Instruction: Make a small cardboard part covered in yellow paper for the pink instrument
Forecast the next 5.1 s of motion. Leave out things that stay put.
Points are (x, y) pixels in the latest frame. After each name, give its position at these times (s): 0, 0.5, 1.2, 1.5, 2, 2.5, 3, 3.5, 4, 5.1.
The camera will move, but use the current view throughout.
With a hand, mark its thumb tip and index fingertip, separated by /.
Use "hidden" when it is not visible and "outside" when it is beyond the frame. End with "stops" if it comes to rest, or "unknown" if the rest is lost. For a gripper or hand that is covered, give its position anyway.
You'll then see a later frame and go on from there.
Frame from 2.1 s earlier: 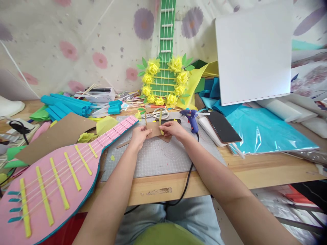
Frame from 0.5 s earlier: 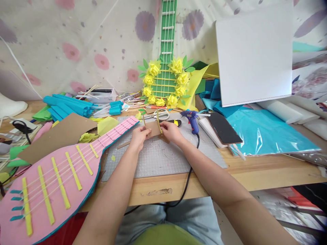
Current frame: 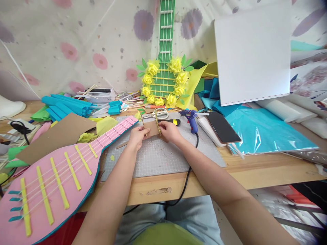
right hand: (161, 129)/(155, 127) (160, 126)/(156, 124) (158, 130)/(158, 128) (157, 130)/(158, 128) (157, 131)/(158, 129) (158, 131)/(158, 130) (158, 131)/(158, 131) (159, 128)/(157, 126) (158, 130)/(161, 131) (154, 129)/(155, 127)

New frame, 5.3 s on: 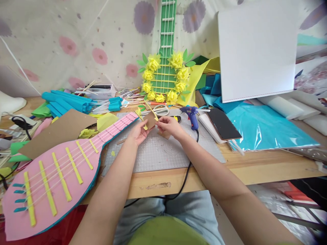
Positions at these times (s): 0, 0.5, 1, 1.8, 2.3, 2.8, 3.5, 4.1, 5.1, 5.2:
blue hot glue gun: (192, 114) (192, 114) (192, 114) (192, 114) (192, 114) (192, 114) (191, 114) (195, 106) (174, 115) (174, 116)
left hand: (147, 120)/(149, 118) (147, 119)/(150, 114) (153, 122)/(153, 117) (155, 125)/(146, 111) (152, 125)/(142, 112) (151, 120)/(152, 116) (148, 120)/(151, 117) (149, 122)/(152, 119) (153, 124)/(155, 119) (153, 123)/(155, 119)
right hand: (154, 123)/(158, 124) (159, 121)/(162, 123) (159, 123)/(160, 123) (164, 119)/(164, 118) (162, 120)/(163, 120) (161, 118)/(160, 115) (186, 126)/(194, 129) (188, 110)/(188, 112) (169, 120)/(173, 127) (168, 120)/(173, 126)

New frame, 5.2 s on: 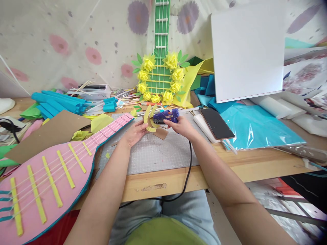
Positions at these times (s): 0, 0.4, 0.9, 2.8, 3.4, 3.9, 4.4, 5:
blue hot glue gun: (169, 116) (169, 116) (167, 119) (168, 122) (184, 112) (186, 112) (190, 111) (190, 110)
left hand: (148, 124)/(151, 120) (148, 124)/(151, 120) (149, 125)/(151, 119) (149, 125)/(151, 119) (146, 123)/(148, 119) (146, 123)/(147, 118) (152, 128)/(142, 112) (152, 129)/(137, 107)
right hand: (164, 121)/(168, 127) (163, 120)/(168, 126) (162, 124)/(166, 124) (164, 128)/(168, 127) (178, 113)/(181, 121) (180, 114)/(181, 119) (183, 112)/(183, 118) (184, 112)/(183, 117)

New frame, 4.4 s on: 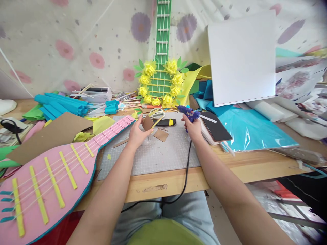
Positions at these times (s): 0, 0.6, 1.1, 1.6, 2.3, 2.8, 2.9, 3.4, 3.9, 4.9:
blue hot glue gun: (190, 114) (190, 113) (177, 115) (165, 122) (163, 123) (166, 122) (167, 122) (166, 122) (164, 122) (188, 114)
left hand: (153, 130)/(143, 114) (153, 131)/(139, 110) (153, 131)/(139, 109) (154, 131)/(143, 109) (156, 132)/(144, 109) (154, 131)/(143, 109) (155, 131)/(143, 109) (156, 131)/(144, 109) (157, 130)/(144, 109) (155, 129)/(139, 112)
right hand: (183, 115)/(183, 120) (184, 114)/(183, 120) (172, 119)/(173, 123) (160, 126)/(161, 124) (159, 127)/(160, 124) (162, 126)/(164, 125) (163, 126)/(164, 124) (162, 126)/(163, 123) (161, 126)/(162, 123) (182, 116)/(184, 119)

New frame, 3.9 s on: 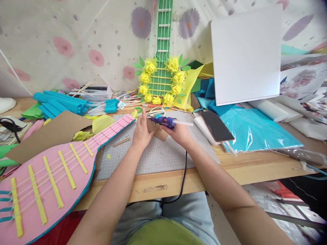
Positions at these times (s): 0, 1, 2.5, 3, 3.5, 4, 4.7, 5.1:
small cardboard part with yellow curved sides: (152, 125) (150, 120) (147, 117) (155, 119) (152, 122) (152, 123) (152, 126) (148, 129)
blue hot glue gun: (165, 122) (189, 113) (188, 118) stops
left hand: (157, 130)/(145, 108) (155, 128)/(139, 111) (139, 117)/(149, 120) (149, 121)/(149, 121) (149, 125)/(151, 123) (149, 126)/(150, 125) (150, 126)/(151, 129) (143, 129)/(143, 131)
right hand: (161, 126)/(162, 123) (183, 115)/(185, 118) (158, 118)/(156, 120) (159, 120)/(157, 121) (160, 123)/(157, 122) (160, 124)/(156, 123) (159, 124)/(157, 125) (157, 128)/(154, 129)

